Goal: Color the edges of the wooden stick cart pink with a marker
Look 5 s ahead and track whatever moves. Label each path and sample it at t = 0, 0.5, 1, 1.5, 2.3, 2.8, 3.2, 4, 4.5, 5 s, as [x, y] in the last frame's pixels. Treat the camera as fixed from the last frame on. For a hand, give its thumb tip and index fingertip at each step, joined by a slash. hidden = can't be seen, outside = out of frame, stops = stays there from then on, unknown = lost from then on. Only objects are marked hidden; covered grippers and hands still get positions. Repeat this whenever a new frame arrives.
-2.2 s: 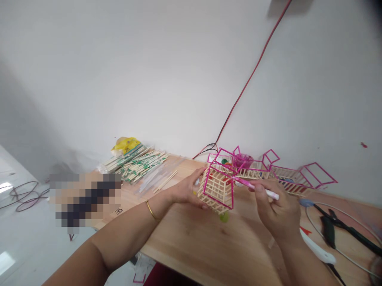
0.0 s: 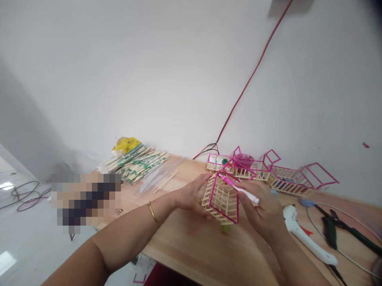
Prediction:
wooden stick cart with pink edges and green and white wheels: [221, 198] [220, 195] [213, 179] [212, 178] [213, 180] [217, 184] [218, 183] [213, 179] [216, 185] [220, 194]
pink and white marker: [241, 190] [242, 190] [262, 189] [256, 191] [253, 179] [247, 179] [249, 178] [269, 177] [256, 187] [243, 190]
left hand: [209, 226]/[216, 173] [209, 222]/[215, 172] [208, 201]/[212, 166] [207, 199]/[211, 166] [205, 197]/[214, 169] [209, 209]/[215, 166] [208, 213]/[214, 165] [211, 205]/[207, 162] [217, 211]/[214, 167] [217, 219]/[216, 170]
right hand: [240, 193]/[236, 186] [241, 191]/[237, 186] [263, 187]/[255, 183] [260, 190]/[251, 188] [234, 194]/[242, 178] [225, 204]/[238, 177] [227, 206]/[240, 176] [266, 184]/[261, 174] [256, 187]/[248, 182] [240, 193]/[236, 187]

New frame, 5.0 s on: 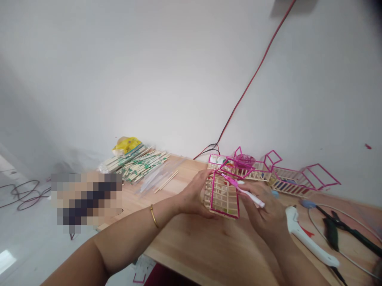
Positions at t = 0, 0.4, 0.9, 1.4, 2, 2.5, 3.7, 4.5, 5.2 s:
pink and white marker: [245, 191] [243, 191] [246, 190] [249, 189] [238, 193] [238, 197] [244, 193] [246, 194] [245, 191]
left hand: [218, 220]/[218, 170] [219, 220]/[218, 171] [218, 218]/[217, 169] [219, 216]/[215, 169] [216, 222]/[216, 172] [218, 220]/[218, 173] [217, 225]/[220, 175] [221, 224]/[224, 176] [222, 225]/[226, 179]
right hand: [242, 194]/[238, 188] [241, 194]/[237, 189] [243, 193]/[240, 187] [245, 190]/[241, 185] [238, 198]/[233, 191] [238, 200]/[232, 195] [243, 197]/[237, 191] [243, 199]/[238, 190] [244, 196]/[239, 188]

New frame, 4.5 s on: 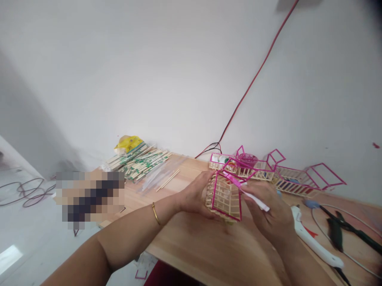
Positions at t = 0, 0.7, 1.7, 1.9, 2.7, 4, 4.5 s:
wooden stick cart with pink edges and green and white wheels: [224, 195] [225, 196] [222, 179] [228, 176] [219, 175] stops
pink and white marker: [248, 193] [247, 190] [256, 178] [258, 181] [264, 200] [253, 202] [248, 200]
left hand: [223, 222]/[226, 175] [224, 223]/[228, 178] [205, 180]/[219, 174] [210, 175]/[216, 172] [217, 189]/[212, 167] stops
right hand: [245, 198]/[240, 189] [246, 195]/[241, 187] [239, 189]/[247, 180] unknown

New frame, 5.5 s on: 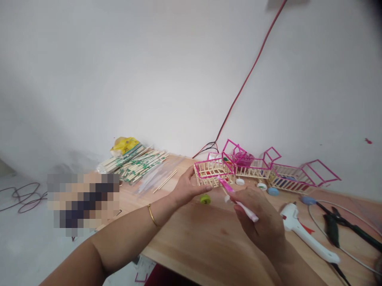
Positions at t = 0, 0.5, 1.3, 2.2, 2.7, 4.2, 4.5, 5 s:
pink and white marker: [238, 200] [235, 203] [251, 198] [245, 197] [245, 196] [259, 194] [254, 193] [272, 176]
left hand: [214, 189]/[206, 165] [214, 189]/[205, 165] [213, 187]/[205, 164] [213, 187]/[206, 165] [213, 187]/[206, 165] [209, 183]/[206, 164] [210, 184]/[206, 165] [207, 190]/[214, 171]
right hand: [236, 204]/[229, 197] [236, 207]/[228, 199] [248, 202]/[241, 194] [244, 200]/[236, 192] [243, 199]/[236, 190] [254, 197]/[249, 186] [251, 196]/[245, 187] [245, 190]/[254, 175]

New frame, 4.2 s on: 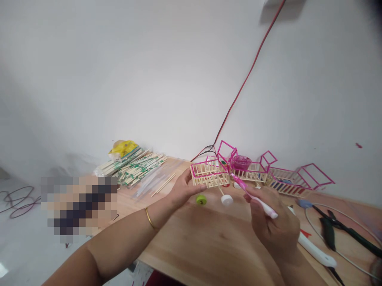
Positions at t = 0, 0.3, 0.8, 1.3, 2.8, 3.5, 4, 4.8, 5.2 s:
wooden stick cart with pink edges and green and white wheels: [209, 175] [210, 176] [214, 182] [220, 181] [210, 178] [209, 176] [210, 176] [212, 180] [212, 180]
pink and white marker: [255, 197] [251, 196] [269, 179] [260, 182] [233, 203] [239, 197] [233, 202] stops
left hand: [208, 187]/[204, 168] [208, 188]/[204, 169] [205, 193]/[213, 174] [208, 188]/[207, 177] [211, 192]/[203, 167] [208, 189]/[201, 165] [209, 189]/[201, 166] [212, 194]/[203, 168] [211, 194]/[204, 168]
right hand: [251, 200]/[246, 190] [248, 200]/[242, 190] [243, 193]/[251, 178] [228, 195]/[245, 179] [236, 214]/[226, 199] [242, 202]/[234, 192] [237, 209]/[228, 197] stops

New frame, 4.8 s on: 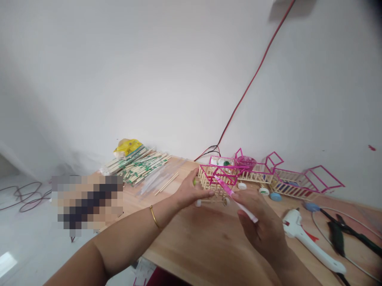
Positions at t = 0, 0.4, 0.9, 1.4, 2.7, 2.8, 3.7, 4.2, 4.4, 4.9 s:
pink and white marker: [236, 199] [239, 200] [259, 195] [250, 202] [240, 202] [237, 202] [262, 189] [252, 178] [249, 180] [256, 179]
left hand: [216, 194]/[207, 167] [216, 194]/[208, 168] [214, 191]/[208, 168] [214, 193]/[208, 169] [215, 196]/[209, 170] [215, 195]/[209, 170] [212, 190]/[206, 167] [206, 192]/[216, 173] [206, 193]/[218, 176] [206, 176]/[210, 175]
right hand: [239, 210]/[231, 198] [241, 209]/[232, 197] [257, 202]/[252, 191] [251, 213]/[245, 199] [242, 211]/[235, 198] [242, 213]/[236, 199] [261, 200]/[259, 185] [234, 196]/[241, 180] [232, 198]/[240, 180] [230, 192]/[244, 178]

